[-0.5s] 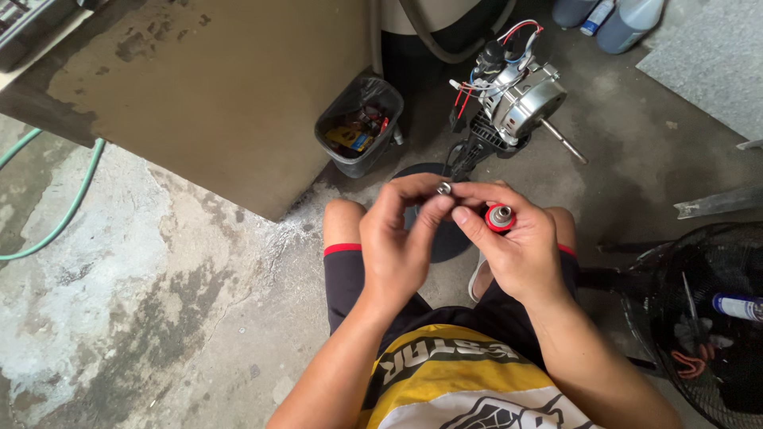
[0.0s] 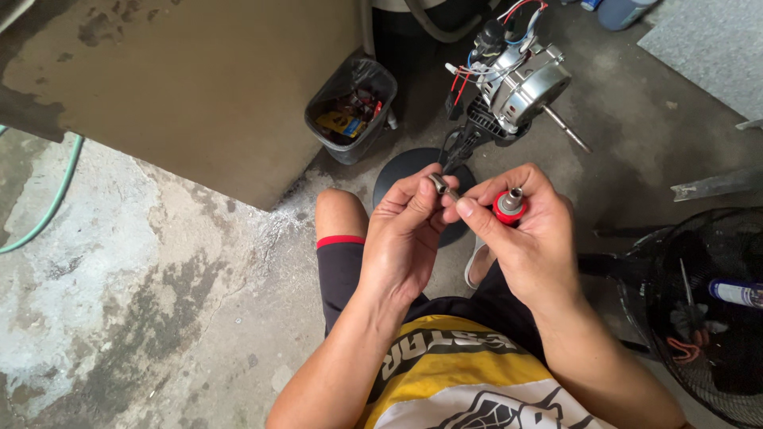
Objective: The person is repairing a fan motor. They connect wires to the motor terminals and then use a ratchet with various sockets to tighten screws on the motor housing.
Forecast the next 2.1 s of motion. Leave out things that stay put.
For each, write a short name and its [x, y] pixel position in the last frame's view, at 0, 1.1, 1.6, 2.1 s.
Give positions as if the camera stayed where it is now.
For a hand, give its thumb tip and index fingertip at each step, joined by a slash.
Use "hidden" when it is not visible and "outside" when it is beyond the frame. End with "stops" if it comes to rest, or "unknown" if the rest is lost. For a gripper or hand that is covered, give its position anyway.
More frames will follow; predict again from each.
red stubby ratchet driver: [510, 206] [509, 205] [440, 156] [338, 133]
small chrome socket: [438, 184] [458, 176] [385, 150] hidden
small metal socket adapter bit: [453, 195] [466, 186] [373, 166] [298, 149]
left hand: [422, 183]/[436, 172] [451, 183]/[449, 173] [377, 156]/[375, 145] [248, 154]/[262, 146]
right hand: [468, 206]/[487, 198] [469, 199]/[491, 200] [402, 167]/[416, 162] [312, 151]/[322, 147]

